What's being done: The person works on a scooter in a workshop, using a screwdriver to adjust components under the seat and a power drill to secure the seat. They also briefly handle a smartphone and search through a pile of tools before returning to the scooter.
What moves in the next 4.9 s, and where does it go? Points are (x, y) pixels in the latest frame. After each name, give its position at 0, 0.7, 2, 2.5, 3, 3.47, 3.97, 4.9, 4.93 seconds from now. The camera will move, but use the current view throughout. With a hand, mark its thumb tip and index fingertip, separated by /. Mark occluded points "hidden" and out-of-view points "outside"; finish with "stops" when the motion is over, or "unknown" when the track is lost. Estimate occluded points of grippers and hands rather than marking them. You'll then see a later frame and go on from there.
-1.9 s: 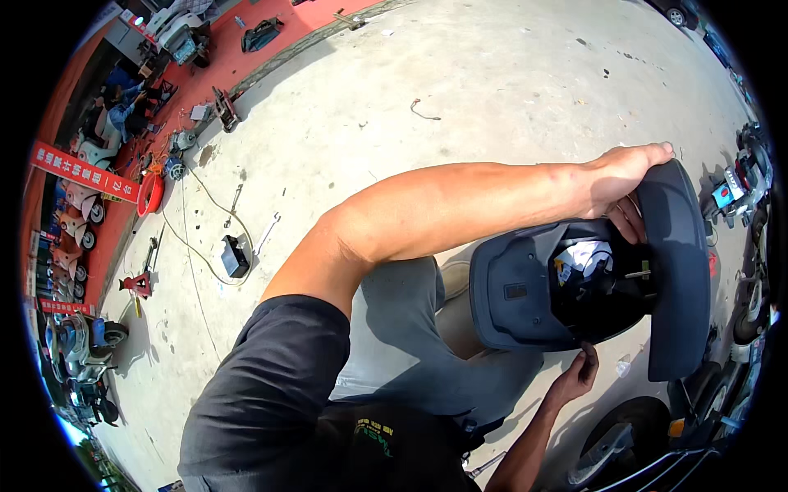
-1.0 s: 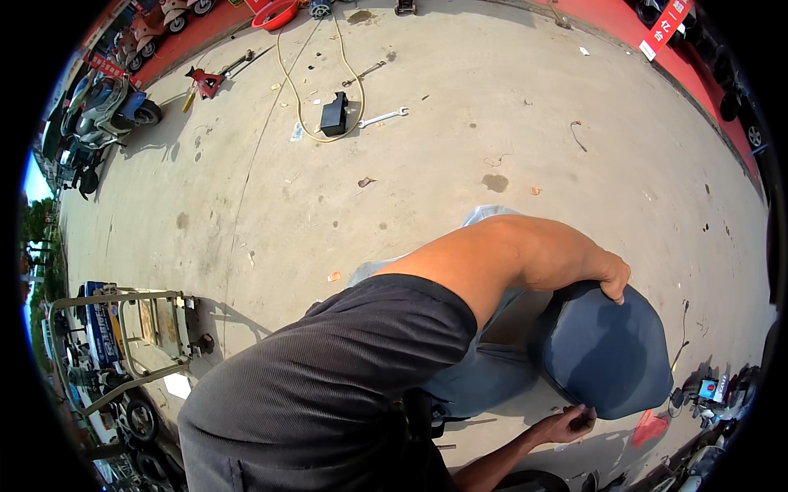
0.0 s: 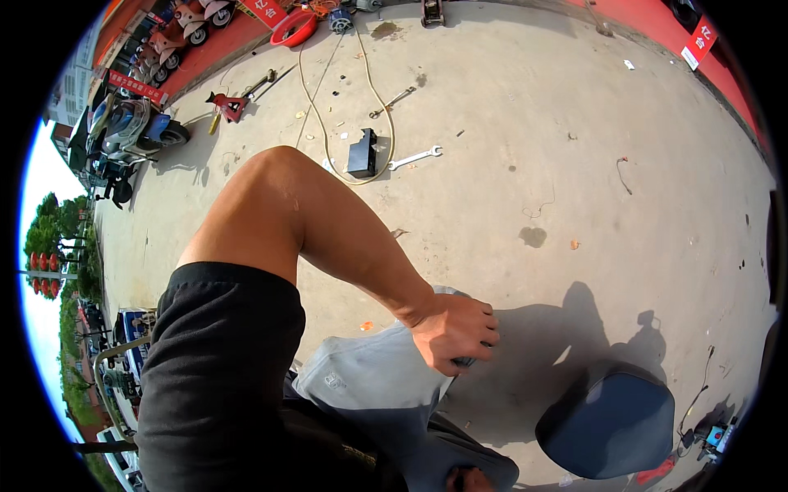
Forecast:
left hand: (459, 367)/(475, 351) (327, 396)/(343, 371) outside outside outside outside outside outside outside
right hand: (458, 473)/(462, 474) (390, 395)/(392, 391) outside outside outside outside unknown

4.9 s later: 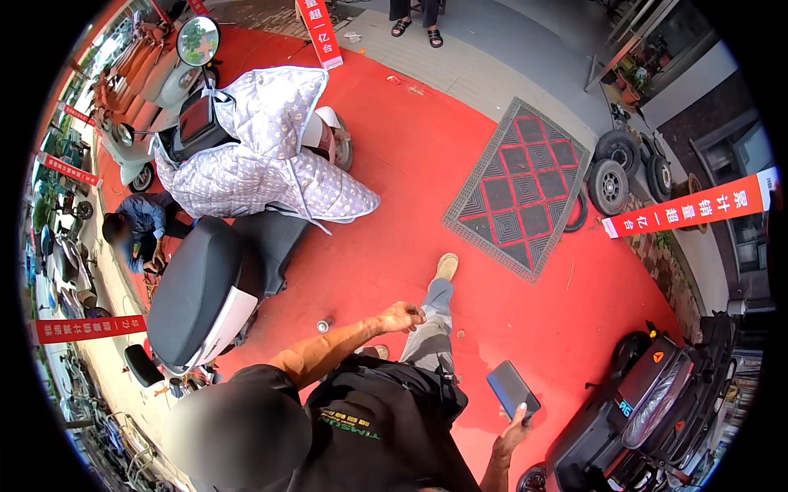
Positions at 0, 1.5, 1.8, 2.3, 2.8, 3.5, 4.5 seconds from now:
smartphone in flip case: (513, 391) outside outside (217, 8) (210, 3) outside outside
left hand: (422, 315)/(422, 314) outside/(276, 3) (239, 3)/(240, 5) (202, 13)/(203, 15) (199, 3)/(199, 6) outside outside
right hand: (519, 400)/(508, 398) outside outside (226, 8)/(223, 8) (215, 4)/(216, 4) outside outside

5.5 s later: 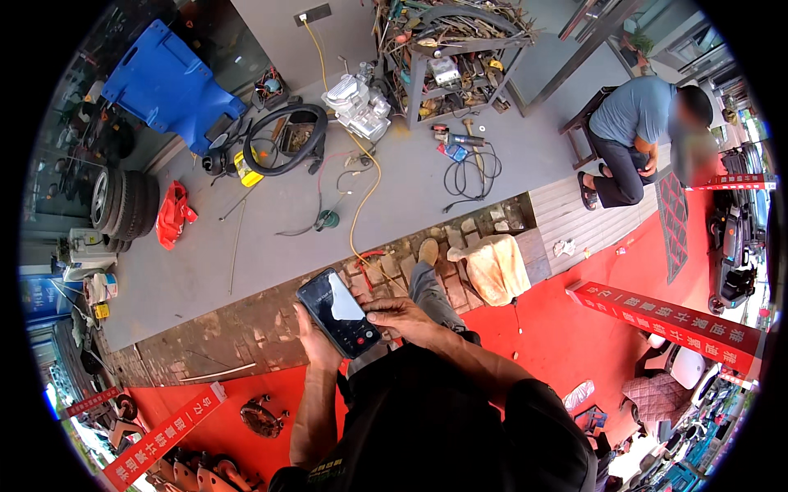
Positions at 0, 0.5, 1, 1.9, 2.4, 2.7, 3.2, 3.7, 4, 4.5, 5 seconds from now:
smartphone in flip case: (337, 314) (408, 191) (510, 144) (504, 31) (514, 29) (517, 37) (518, 30) (502, 13) (501, 9) (494, 7) (492, 9)
dark rubber inner tube piece: (465, 15) (465, 15) (465, 15) (465, 15) (465, 15) (465, 15) (467, 10) (475, 15) (481, 5) outside outside
left hand: (291, 302)/(339, 282) (367, 172)/(419, 171) (475, 120)/(495, 132) (456, 14)/(469, 29) (468, 24)/(471, 33) (462, 25)/(463, 34) (449, 16)/(447, 13) (446, 19)/(445, 8) (450, 10)/(453, 6) outside outside
right hand: (370, 314)/(359, 309) (443, 202)/(424, 198) (540, 148)/(493, 136) (533, 26)/(485, 36) (548, 26)/(500, 33) (547, 38)/(500, 38) (547, 27)/(505, 36) (529, 7)/(489, 21) (527, 4)/(488, 17) (521, 3)/(482, 14) (518, 5)/(481, 16)

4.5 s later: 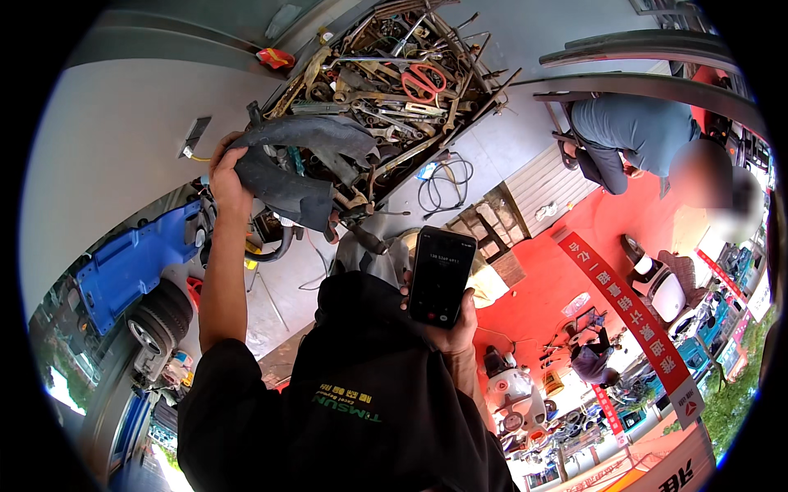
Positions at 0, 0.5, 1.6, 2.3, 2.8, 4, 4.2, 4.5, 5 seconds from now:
smartphone in flip case: (441, 277) (439, 282) (435, 286) (431, 279) (431, 270) (426, 268) (424, 267) stops
dark rubber inner tube piece: (295, 160) (258, 218) (294, 220) (349, 196) (317, 172) stops
green-handled tool: (320, 108) (320, 108) (320, 108) (320, 108) (318, 108) (323, 124) stops
left hand: (241, 149)/(244, 132) (219, 185)/(227, 173) (280, 189)/(290, 183) (365, 162)/(358, 147) (324, 135)/(315, 116) (305, 124)/(305, 123) (301, 113)/(300, 110) (295, 104)/(296, 103) (291, 101)/(292, 102)
right hand: (478, 289)/(426, 261) (474, 294)/(426, 268) (468, 300)/(419, 272) (464, 292)/(416, 266) (466, 282)/(416, 259) (463, 278)/(410, 256) (459, 278)/(409, 255) (458, 282)/(409, 259) (454, 281)/(403, 261)

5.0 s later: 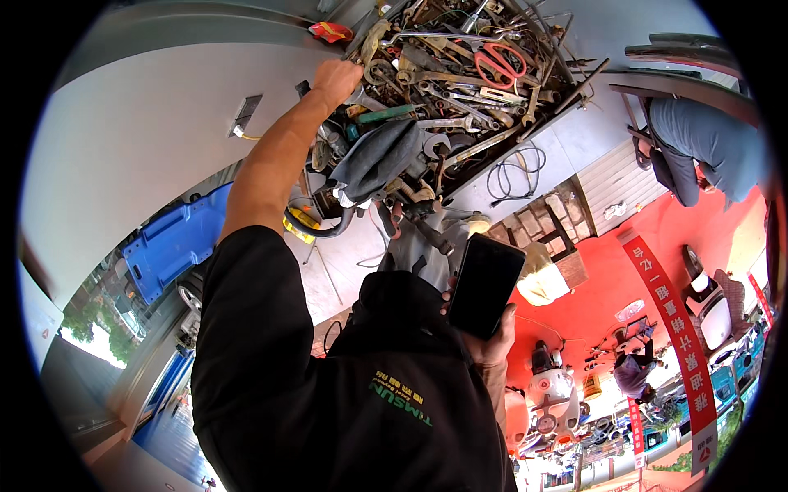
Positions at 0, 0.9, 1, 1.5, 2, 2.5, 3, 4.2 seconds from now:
smartphone in flip case: (485, 287) (475, 288) (475, 287) (478, 290) (483, 300) (488, 308) (495, 334) (514, 419)
left hand: (350, 78)/(351, 79) (361, 79)/(361, 72) (363, 81)/(361, 76) (404, 84)/(416, 76) (433, 97)/(454, 88) (454, 129)/(459, 127) (484, 211)/(493, 208) (521, 261)/(523, 253)
right hand: (522, 305)/(470, 271) (510, 308)/(459, 271) (510, 307)/(460, 270) (513, 312)/(464, 270) (518, 323)/(469, 278) (520, 330)/(476, 287) (523, 361)/(486, 310) (506, 430)/(516, 410)

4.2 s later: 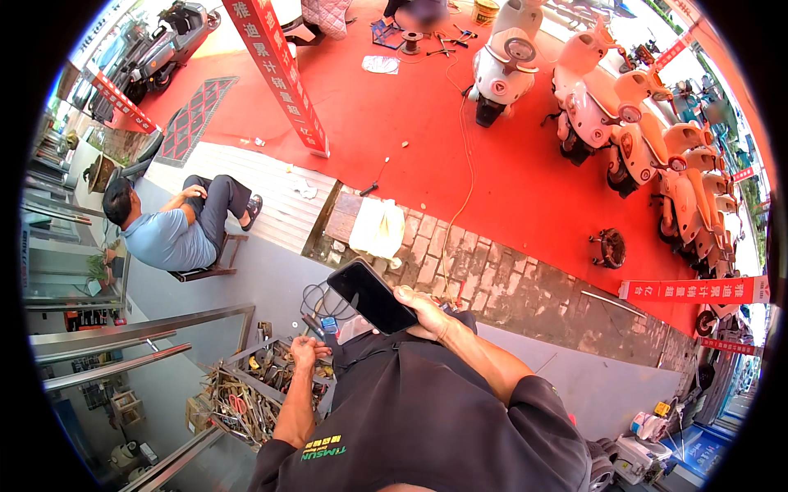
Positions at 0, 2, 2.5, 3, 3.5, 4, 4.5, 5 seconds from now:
smartphone in flip case: (372, 296) (415, 32) (349, 12) (303, 9) (247, 22) (198, 35) (192, 26) (204, 9)
left hand: (312, 337)/(309, 337) (370, 82)/(370, 83) (333, 67)/(335, 68) (293, 65)/(299, 65) (250, 84)/(254, 83) (216, 93)/(217, 93) (191, 84)/(193, 84) (190, 58)/(191, 59)
right hand: (398, 288)/(369, 295) (425, 24)/(408, 36) (355, 6)/(346, 16) (308, 2)/(300, 13) (250, 14)/(246, 26) (202, 29)/(197, 39) (197, 20)/(192, 29) (208, 4)/(203, 12)

